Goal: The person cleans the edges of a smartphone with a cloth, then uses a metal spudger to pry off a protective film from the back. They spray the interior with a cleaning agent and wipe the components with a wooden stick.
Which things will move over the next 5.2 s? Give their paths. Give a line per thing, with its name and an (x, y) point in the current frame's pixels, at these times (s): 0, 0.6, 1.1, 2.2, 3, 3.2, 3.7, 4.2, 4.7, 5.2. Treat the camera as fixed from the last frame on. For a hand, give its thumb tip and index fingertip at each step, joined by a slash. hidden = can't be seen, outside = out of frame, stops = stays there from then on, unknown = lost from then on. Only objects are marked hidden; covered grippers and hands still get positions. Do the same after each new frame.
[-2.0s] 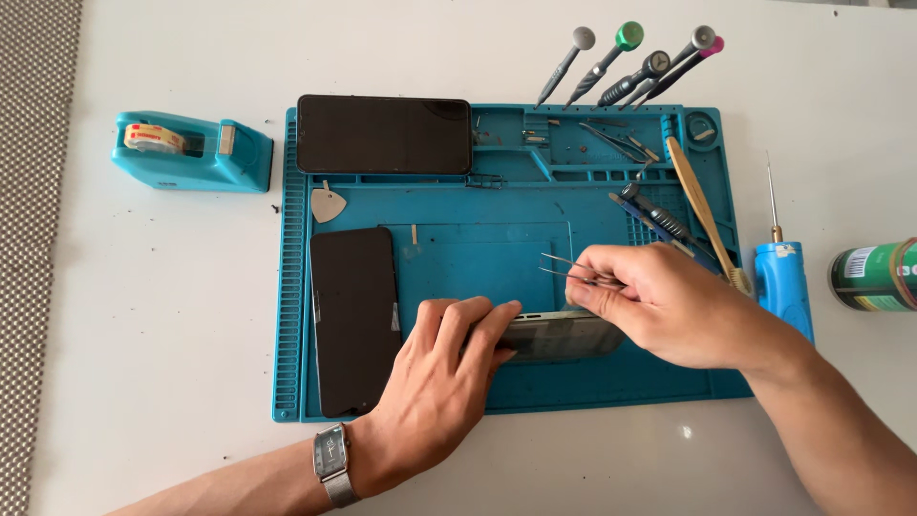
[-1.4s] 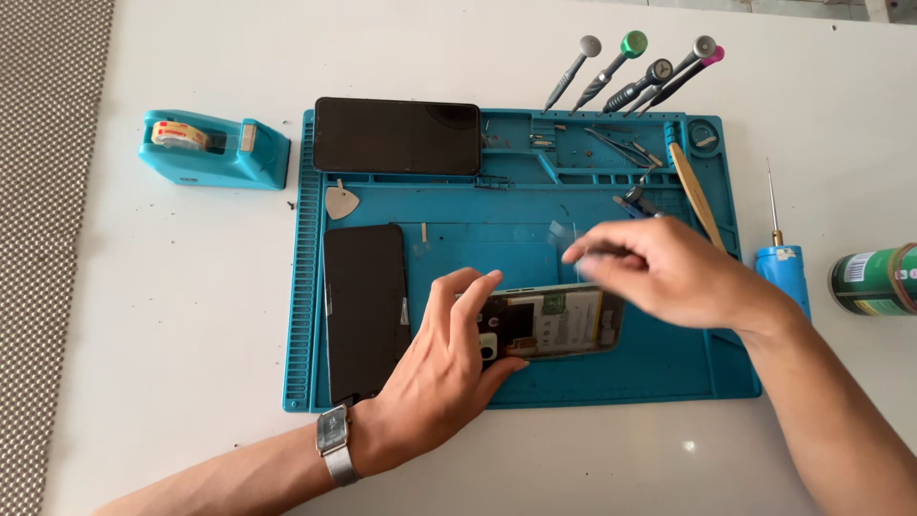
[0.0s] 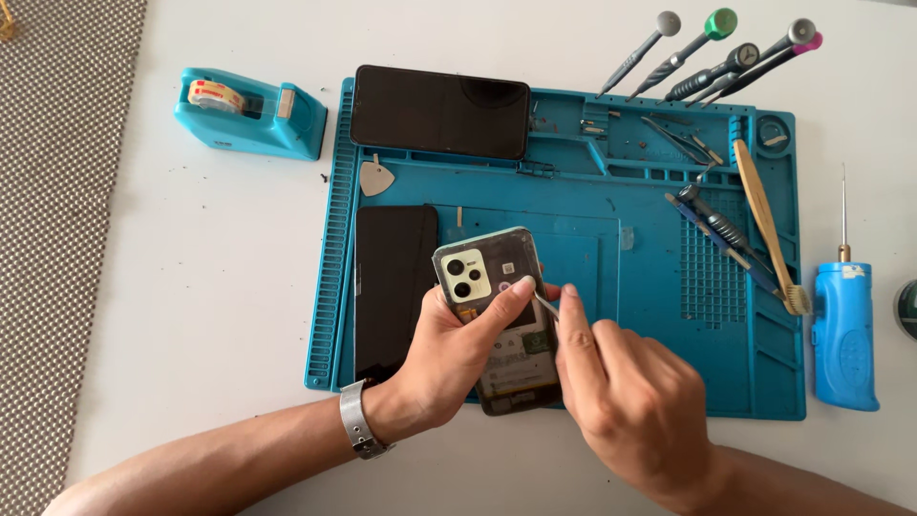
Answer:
smartphone with transparent back: (502, 321) (498, 325) (495, 330) (501, 331) (502, 332) (502, 335) (502, 336) (505, 345) (513, 344) (513, 347)
curved metal tweezers: (549, 307) (540, 297) (536, 292) (562, 322) (559, 320) (559, 319) (552, 315) (569, 287) (552, 316) (578, 277)
left hand: (521, 288)/(541, 282) (523, 295)/(533, 298) (525, 295)/(533, 298) (524, 304)/(541, 290) (532, 306)/(547, 308) (534, 306)/(545, 312) (533, 302)/(543, 308) (538, 313)/(549, 316) (534, 327)/(546, 325) (535, 328)/(553, 313)
right hand: (572, 334)/(566, 288) (582, 332)/(563, 279) (586, 326)/(559, 273) (570, 332)/(576, 299) (571, 337)/(584, 322) (571, 335)/(583, 325) (560, 330)/(580, 316) (572, 299)/(584, 287) (565, 316)/(563, 281) (584, 274)/(585, 255)

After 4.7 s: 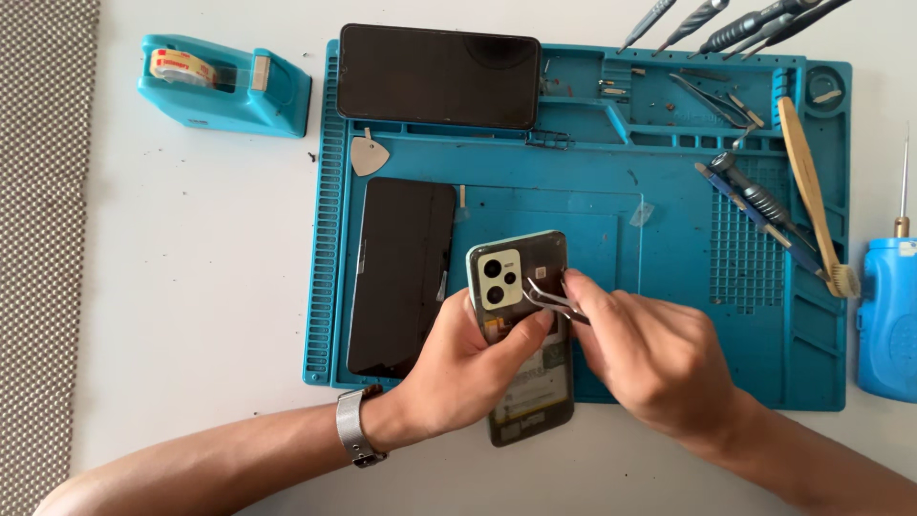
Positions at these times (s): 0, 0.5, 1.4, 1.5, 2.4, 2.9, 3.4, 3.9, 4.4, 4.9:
smartphone with transparent back: (521, 337) (521, 343) (498, 378) (496, 380) (528, 348) (572, 323) (545, 336) (540, 331) (531, 321) (528, 312)
curved metal tweezers: (566, 307) (598, 263) (626, 325) (630, 327) (604, 228) stops
left hand: (545, 319)/(560, 316) (545, 323)/(567, 304) (510, 357)/(533, 372) (504, 358)/(529, 371) (450, 265)/(557, 270) (515, 307)/(527, 234) (537, 320)/(539, 269) (541, 319)/(544, 283) (528, 308)/(533, 288) (511, 294)/(516, 286)
right hand: (581, 308)/(580, 270) (606, 260)/(607, 240) (609, 358)/(589, 329) (610, 351)/(600, 340) (512, 435)/(563, 286) (622, 357)/(602, 319) (612, 371)/(590, 324) (594, 365)/(582, 326) (583, 377)/(576, 331) (603, 405)/(571, 352)

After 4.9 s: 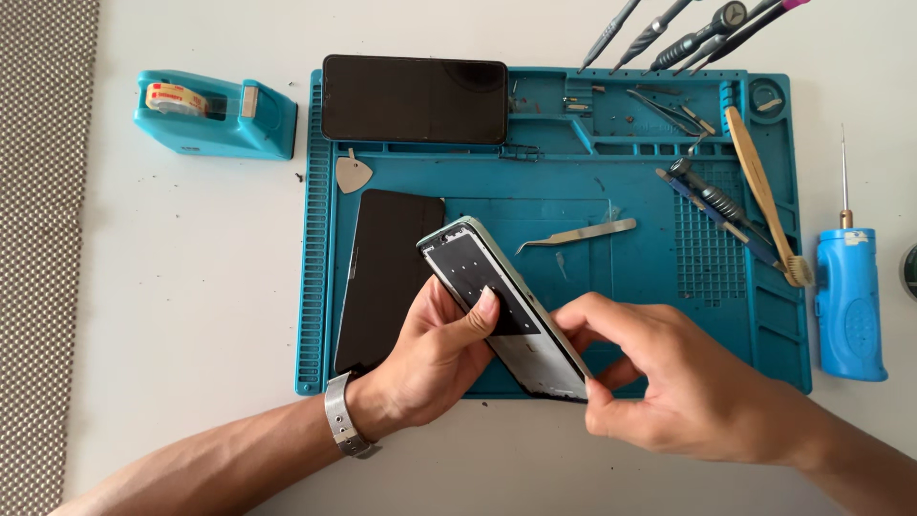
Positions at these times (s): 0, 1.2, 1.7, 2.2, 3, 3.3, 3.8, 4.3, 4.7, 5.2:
smartphone with transparent back: (509, 312) (504, 312) (492, 343) (486, 329) (488, 322) (482, 316) (481, 312) (482, 312) (473, 315) (483, 321)
left hand: (491, 297)/(496, 289) (480, 295)/(488, 263) (517, 434)/(524, 308) (515, 362)/(525, 272) (501, 398)/(519, 272) (503, 388)/(521, 264) (537, 403)/(523, 274) (529, 400)/(525, 273) (511, 378)/(514, 267) (478, 371)/(521, 268)
right hand: (585, 396)/(551, 348) (537, 405)/(534, 344) (515, 400)/(510, 399) (522, 396)/(546, 298) (565, 423)/(551, 295) (566, 409)/(558, 342) (573, 431)/(568, 384) (580, 407)/(569, 360) (608, 412)/(588, 345) (580, 439)/(573, 391)

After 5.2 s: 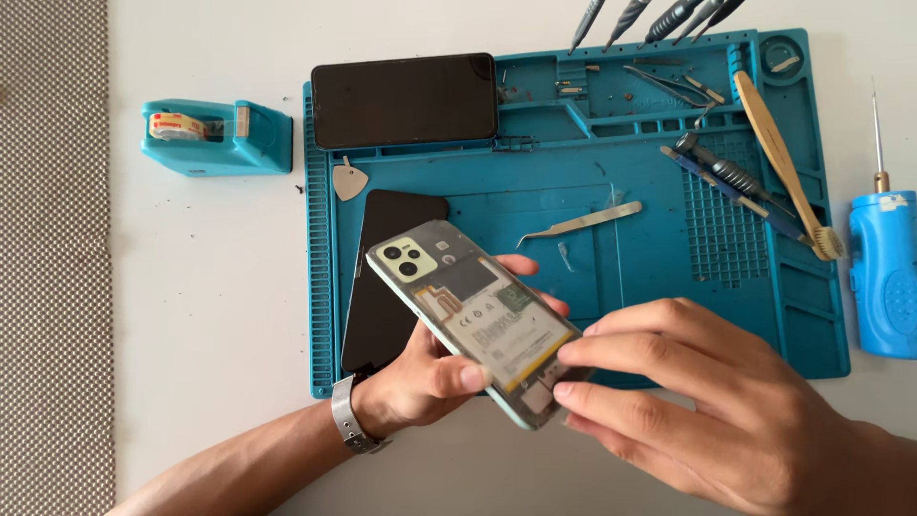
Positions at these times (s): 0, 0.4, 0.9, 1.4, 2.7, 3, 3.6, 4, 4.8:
smartphone with transparent back: (480, 321) (478, 330) (482, 329) (502, 312) (574, 314) (582, 297) (591, 294) (588, 290) (565, 272)
blue-handled metal spudger: (728, 192) (728, 192) (728, 192) (728, 192) (728, 192) (728, 192) (723, 157) (708, 144) (635, 258)
left hand: (475, 371)/(522, 264) (470, 398)/(535, 271) (475, 398)/(533, 277) (535, 374)/(520, 237) (557, 383)/(524, 249) (554, 356)/(524, 249) (547, 339)/(500, 246) (549, 334)/(519, 237) (584, 403)/(596, 312)
right hand: (585, 437)/(568, 389) (567, 462)/(548, 453) (557, 463)/(555, 455) (667, 200)/(684, 194) (617, 359)/(589, 256) (635, 354)/(599, 245) (772, 191)/(791, 192) (773, 183)/(782, 173) (648, 290)/(647, 263)

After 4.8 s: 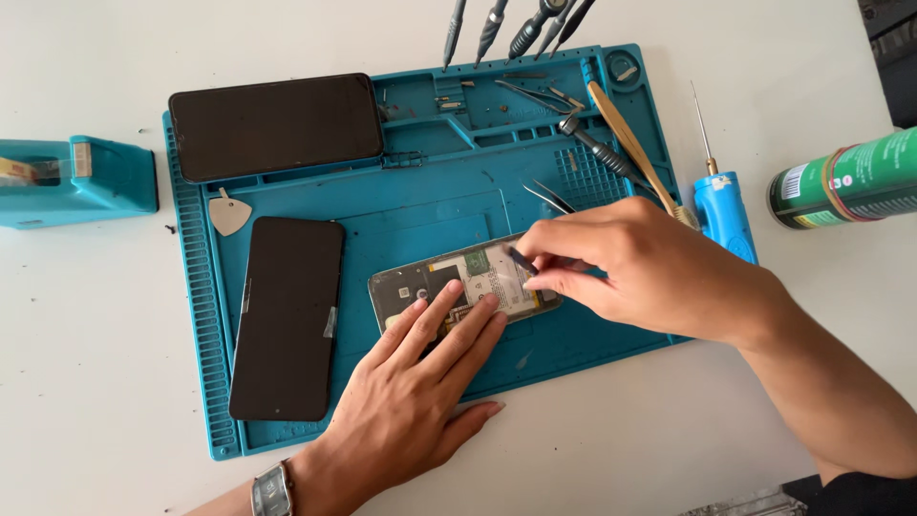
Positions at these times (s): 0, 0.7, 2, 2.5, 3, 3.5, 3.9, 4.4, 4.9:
blue-handled metal spudger: (527, 264) (476, 290) (509, 250) (492, 253) (517, 226) (526, 209) (539, 200) (537, 212) (534, 224)
blue electric glue remover tool: (726, 222) (726, 222) (726, 222) (726, 222) (726, 222) (726, 222) (730, 222) (760, 212) (760, 212)
right hand: (540, 290)/(534, 266) (518, 289)/(482, 280) (528, 265)/(509, 263) (517, 259)/(494, 263) (526, 245)/(523, 235) (534, 240)/(536, 228) (539, 231)/(544, 220) (536, 241)/(537, 229) (537, 252)/(540, 242)

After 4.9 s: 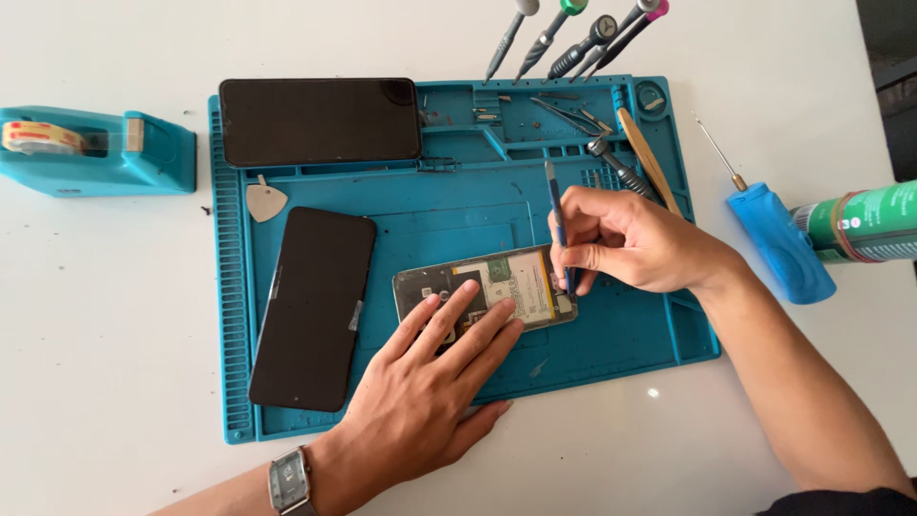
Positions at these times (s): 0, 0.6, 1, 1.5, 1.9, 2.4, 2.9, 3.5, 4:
blue-handled metal spudger: (560, 229) (565, 232) (634, 214) (584, 302) (585, 297) (591, 305) (592, 291) (603, 292) (561, 384)
left hand: (509, 407)/(515, 329) (509, 407)/(518, 330) (507, 411)/(514, 330) (510, 408)/(517, 328) (510, 412)/(517, 331) (512, 411)/(515, 331) (511, 410)/(516, 331) (509, 410)/(514, 334) (503, 438)/(514, 408)
right hand: (560, 257)/(564, 248) (563, 264)/(568, 252) (627, 252)/(619, 243) (575, 313)/(591, 313) (587, 311)/(596, 309) (571, 313)/(585, 302) (583, 300)/(593, 299) (592, 320)/(601, 320) (531, 433)/(538, 438)

